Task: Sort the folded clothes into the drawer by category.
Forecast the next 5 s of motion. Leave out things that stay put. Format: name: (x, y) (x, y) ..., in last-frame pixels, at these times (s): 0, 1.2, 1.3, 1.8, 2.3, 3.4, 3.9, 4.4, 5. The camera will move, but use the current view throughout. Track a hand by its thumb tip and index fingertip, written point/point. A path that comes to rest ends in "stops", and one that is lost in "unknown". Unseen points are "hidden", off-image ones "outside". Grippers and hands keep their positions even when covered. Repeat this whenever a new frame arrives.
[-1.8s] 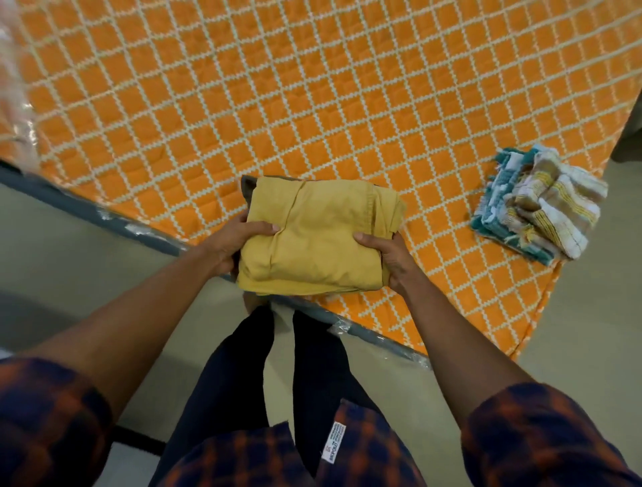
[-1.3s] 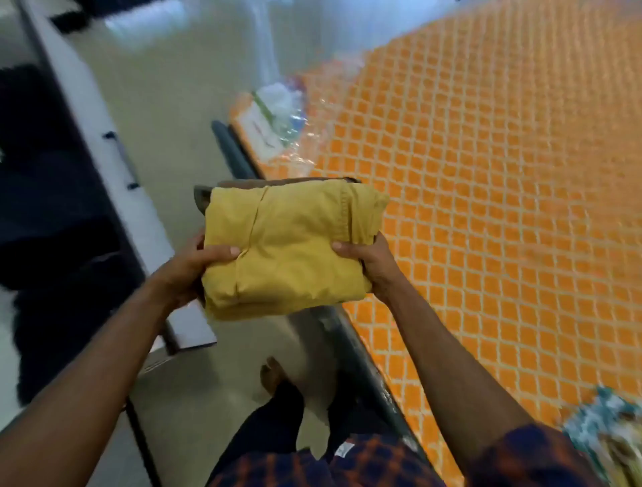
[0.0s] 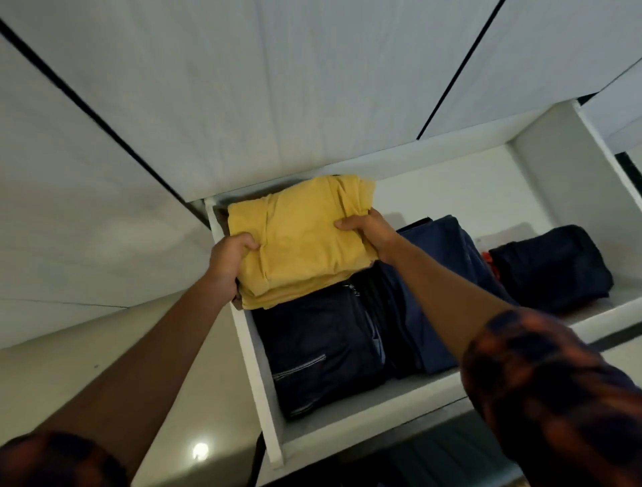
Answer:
left hand: (259, 247)/(257, 239) (295, 292)/(310, 298) (312, 319)/(325, 328) outside outside outside outside outside outside
right hand: (332, 226)/(340, 211) (359, 306)/(361, 292) (381, 353)/(382, 336) outside outside outside outside outside outside

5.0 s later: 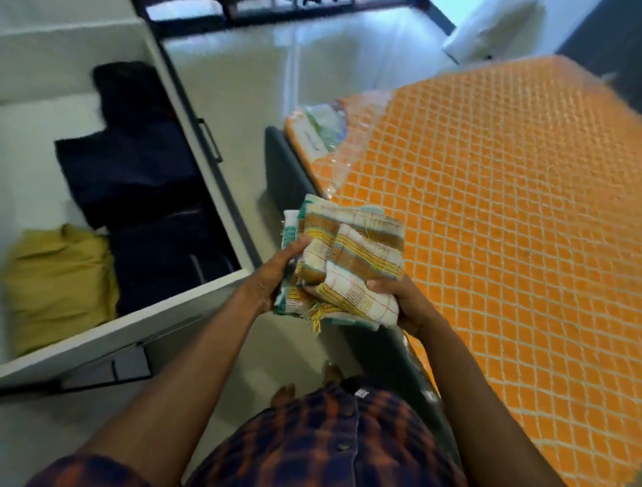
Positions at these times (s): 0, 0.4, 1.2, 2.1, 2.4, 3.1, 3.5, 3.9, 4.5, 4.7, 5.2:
stack of folded plaid towels: (343, 263) (214, 205) (140, 189) (13, 176) (40, 193) (35, 186) stops
white wardrobe drawer with black handle: (105, 191) (105, 191) (105, 191) (105, 191) (105, 191) (105, 191) (105, 191) (105, 191) (127, 199) (128, 199) (117, 200)
left hand: (320, 242)/(332, 253) (192, 210)/(205, 215) (138, 215)/(140, 219) (4, 206)/(23, 199) (60, 221)/(57, 219) (78, 206)/(70, 202) (161, 172)/(158, 162) (231, 142)/(229, 140) (244, 149)/(215, 144) (246, 150)/(217, 145) (234, 151)/(204, 156)
right hand: (363, 285)/(359, 265) (243, 204)/(237, 199) (152, 179)/(144, 183) (1, 167)/(15, 178) (42, 182)/(36, 184) (43, 136)/(38, 138) (179, 132)/(171, 133) (214, 129)/(210, 130) (246, 138)/(211, 134) (252, 143)/(212, 138) (239, 145)/(196, 140)

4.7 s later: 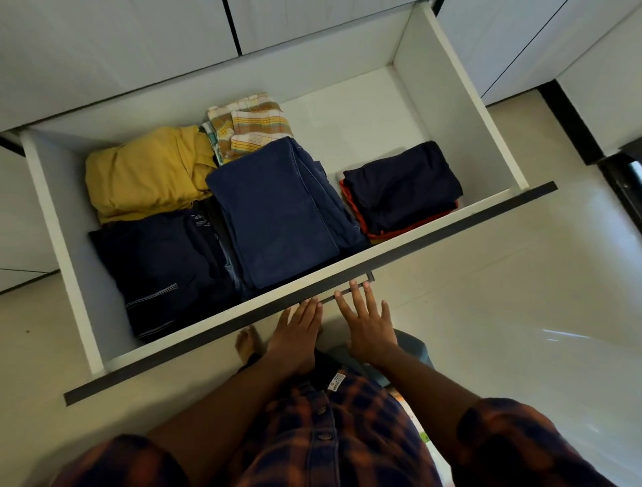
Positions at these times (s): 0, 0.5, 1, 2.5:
white wardrobe drawer with black handle: (273, 199) (275, 188) (262, 155) (263, 126)
left hand: (309, 344)/(319, 301) (312, 323)/(309, 281) (288, 267)/(288, 225) (238, 139)/(236, 106)
right hand: (342, 343)/(339, 290) (335, 326)/(332, 270) (305, 267)/(306, 213) (254, 139)/(255, 95)

